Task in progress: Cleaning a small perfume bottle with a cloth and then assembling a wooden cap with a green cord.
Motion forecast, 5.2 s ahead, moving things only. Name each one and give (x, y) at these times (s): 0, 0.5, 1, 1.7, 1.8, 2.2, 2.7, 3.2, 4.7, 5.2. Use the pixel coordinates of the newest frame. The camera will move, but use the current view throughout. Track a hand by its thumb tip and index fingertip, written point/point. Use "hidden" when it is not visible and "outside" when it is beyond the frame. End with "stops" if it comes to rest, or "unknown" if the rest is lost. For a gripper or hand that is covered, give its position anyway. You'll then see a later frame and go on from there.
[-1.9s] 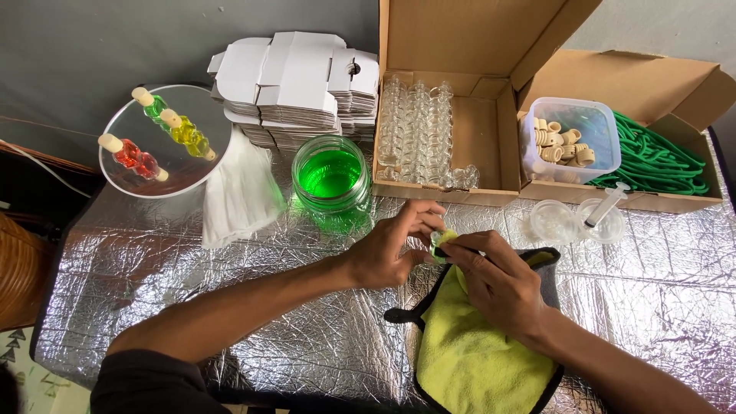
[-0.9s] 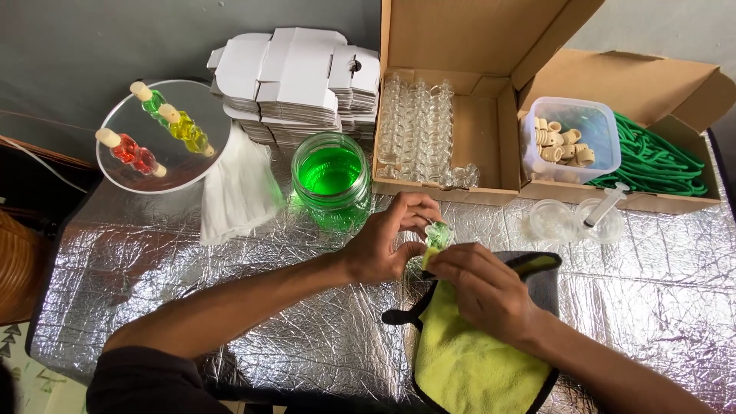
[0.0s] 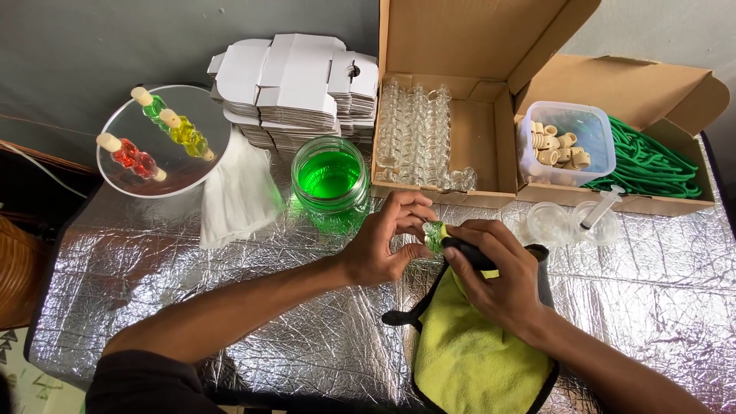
left hand: (431, 247)/(426, 201) (433, 247)/(428, 201) (431, 249)/(432, 207) (428, 251)/(435, 206) (429, 248)/(436, 204) (429, 247)/(433, 203) (427, 247)/(431, 203) (430, 239)/(441, 202) (440, 260)/(448, 201) (440, 268)/(446, 201)
right hand: (450, 248)/(449, 235) (455, 241)/(463, 236) (465, 244)/(465, 238) (463, 243)/(464, 234) (450, 264)/(447, 258) (447, 270)/(439, 264) (454, 256)/(452, 249) (473, 230)/(474, 225) (445, 260)/(444, 251) (448, 251)/(448, 244)

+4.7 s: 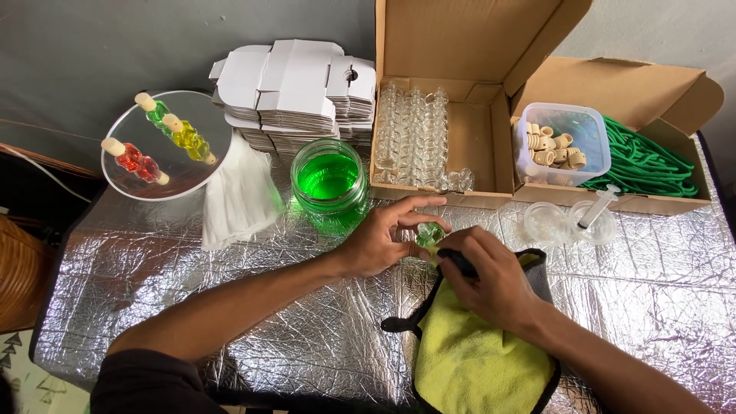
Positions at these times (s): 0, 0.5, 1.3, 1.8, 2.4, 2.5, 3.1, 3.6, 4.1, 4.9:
small glass perfume bottle with green liquid: (429, 236) (431, 239) (430, 243) (430, 242) (428, 255) (428, 256) (426, 257) (423, 252) (424, 247) (428, 238)
left hand: (437, 259)/(445, 200) (438, 267)/(443, 201) (439, 270)/(447, 199) (433, 267)/(444, 197) (437, 275)/(455, 215) (436, 275)/(455, 217) (435, 268)/(452, 224) (428, 272)/(453, 227) (438, 275)/(449, 217) (435, 252)/(445, 225)
right hand: (443, 259)/(442, 251) (446, 251)/(446, 244) (448, 262)/(441, 258) (446, 260)/(439, 256) (444, 257)/(443, 244) (445, 253)/(439, 241) (434, 260)/(431, 246) (443, 258)/(421, 243) (448, 250)/(439, 236) (447, 253)/(450, 235)

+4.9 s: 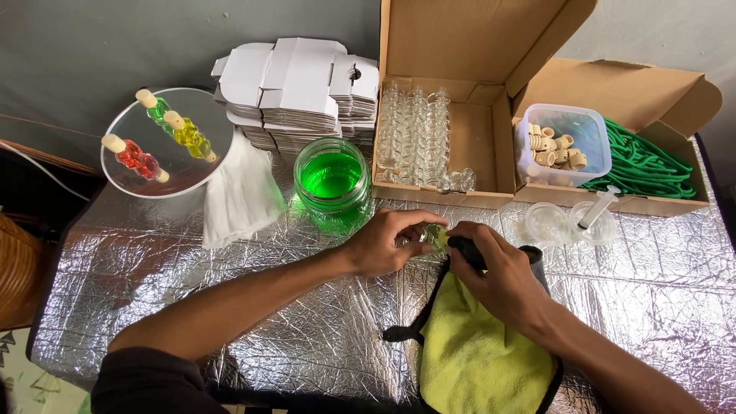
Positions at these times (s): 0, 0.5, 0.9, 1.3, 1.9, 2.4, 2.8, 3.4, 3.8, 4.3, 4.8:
small glass perfume bottle with green liquid: (431, 236) (430, 238) (432, 239) (432, 237) (430, 224) (428, 217) (427, 221) (425, 226) (426, 227) (428, 227) (434, 221)
yellow-green cloth with dark trim: (489, 338) (489, 339) (489, 339) (489, 339) (486, 328) (489, 345) (578, 318) (624, 316) (627, 307) stops
left hand: (437, 250)/(448, 223) (431, 253)/(438, 228) (439, 252)/(446, 212) (436, 249)/(445, 220) (431, 234)/(432, 214) (430, 223)/(442, 192) (434, 231)/(433, 210) (431, 237)/(432, 214) (441, 246)/(430, 201) (400, 203)/(414, 196) (415, 208)/(421, 190)
right hand: (450, 251)/(452, 233) (455, 251)/(458, 244) (450, 262)/(445, 256) (458, 262)/(456, 250) (497, 218)/(484, 202) (480, 369)/(425, 313) (581, 285)/(573, 281) (567, 301)/(546, 311) (488, 244)/(485, 236) (443, 250)/(445, 214) (445, 234)/(445, 218)

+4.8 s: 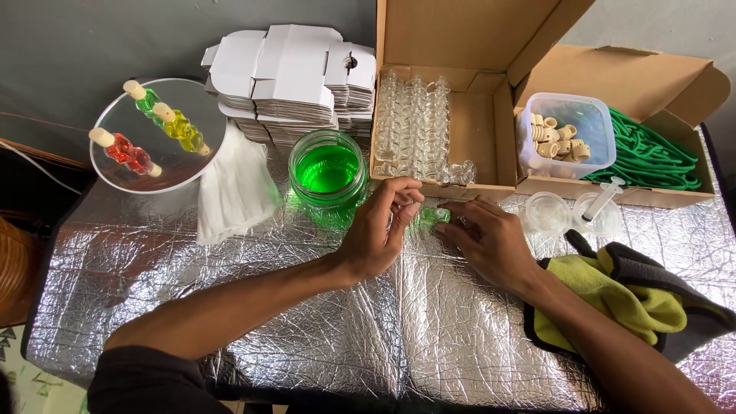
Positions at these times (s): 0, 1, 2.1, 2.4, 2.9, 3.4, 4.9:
left hand: (413, 204)/(419, 185) (415, 217)/(438, 209) (408, 234)/(432, 215) (406, 236)/(432, 215) (407, 236)/(436, 196) (409, 232)/(438, 203) (414, 230)/(430, 208)
right hand: (444, 230)/(444, 214) (449, 237)/(446, 208) (447, 240)/(449, 209) (454, 228)/(445, 222) (446, 232)/(436, 225) (453, 235)/(455, 200) (455, 232)/(446, 209)

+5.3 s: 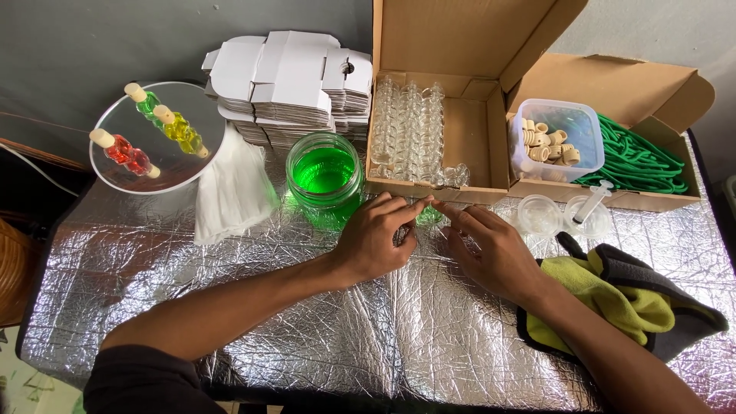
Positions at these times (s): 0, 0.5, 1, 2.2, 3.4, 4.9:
left hand: (409, 229)/(421, 208) (412, 230)/(426, 202) (413, 232)/(426, 208) (417, 230)/(422, 221) (418, 236)/(412, 237) (408, 233)/(417, 230)
right hand: (449, 234)/(438, 209) (452, 232)/(449, 200) (444, 250)/(437, 216) (442, 248)/(436, 215) (440, 243)/(436, 226) (437, 253)/(421, 236)

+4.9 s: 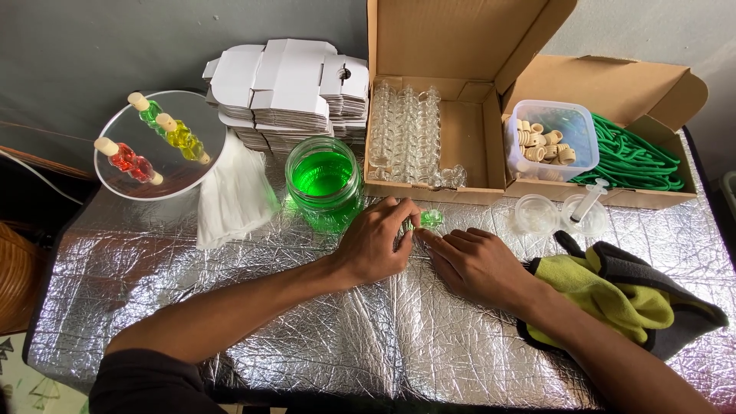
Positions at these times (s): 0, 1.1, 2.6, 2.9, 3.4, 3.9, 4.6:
left hand: (406, 234)/(415, 230) (405, 224)/(420, 204) (415, 229)/(425, 207) (421, 228)/(424, 209) (424, 229)/(425, 208) (419, 223)/(422, 204) (420, 228)/(417, 195)
right hand: (435, 253)/(420, 237) (439, 247)/(433, 225) (439, 248)/(436, 237) (443, 244)/(440, 233) (442, 246)/(436, 232) (442, 248)/(429, 222) (599, 149)/(573, 131)

